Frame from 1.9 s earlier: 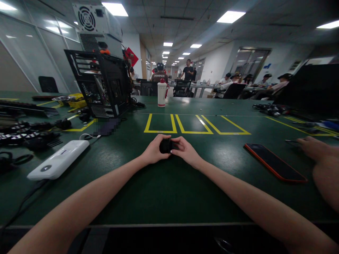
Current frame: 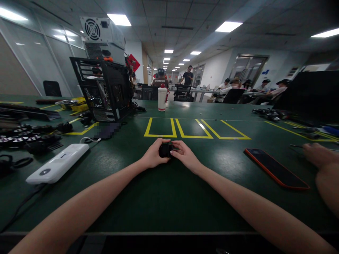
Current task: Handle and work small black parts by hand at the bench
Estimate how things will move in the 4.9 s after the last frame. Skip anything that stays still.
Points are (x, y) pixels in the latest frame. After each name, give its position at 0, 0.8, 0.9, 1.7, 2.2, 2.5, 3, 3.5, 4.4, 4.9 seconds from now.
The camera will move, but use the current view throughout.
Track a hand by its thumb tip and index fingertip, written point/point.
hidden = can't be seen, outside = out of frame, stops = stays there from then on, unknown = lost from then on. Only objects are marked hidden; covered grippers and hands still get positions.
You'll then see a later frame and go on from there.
small rounded black plastic housing: (165, 150) (165, 150) (165, 151) (165, 150) (164, 147) (164, 150) (157, 204) (135, 222) hidden hidden
flat black plastic cover: hidden hidden hidden hidden (175, 155) (175, 154) (180, 209) (156, 227) (253, 195) (251, 194)
left hand: (169, 158)/(170, 142) (169, 159)/(170, 142) (169, 159)/(170, 142) (169, 158)/(170, 142) (169, 155)/(169, 140) (169, 157)/(170, 143) (162, 218)/(171, 184) outside/(158, 219) unknown
right hand: (172, 152)/(171, 145) (171, 156)/(171, 146) (171, 157)/(172, 147) (172, 156)/(172, 148) (172, 161)/(170, 147) (173, 160)/(171, 148) (181, 229)/(172, 188) outside/(145, 197) (242, 190)/(239, 181) (240, 191)/(237, 183)

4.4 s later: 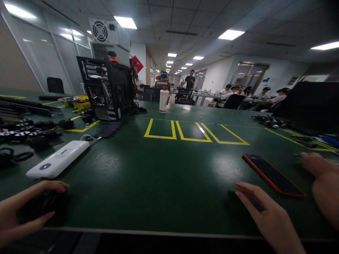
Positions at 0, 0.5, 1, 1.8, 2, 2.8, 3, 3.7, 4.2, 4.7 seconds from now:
flat black plastic cover: (249, 199) (247, 198) (234, 192) hidden hidden hidden hidden hidden hidden hidden
right hand: (238, 194)/(236, 185) (237, 195)/(234, 186) (226, 191)/(222, 183) (172, 147)/(169, 147) (172, 148)/(169, 147) (172, 148)/(169, 143) (172, 148)/(170, 141) (173, 148)/(171, 143) stops

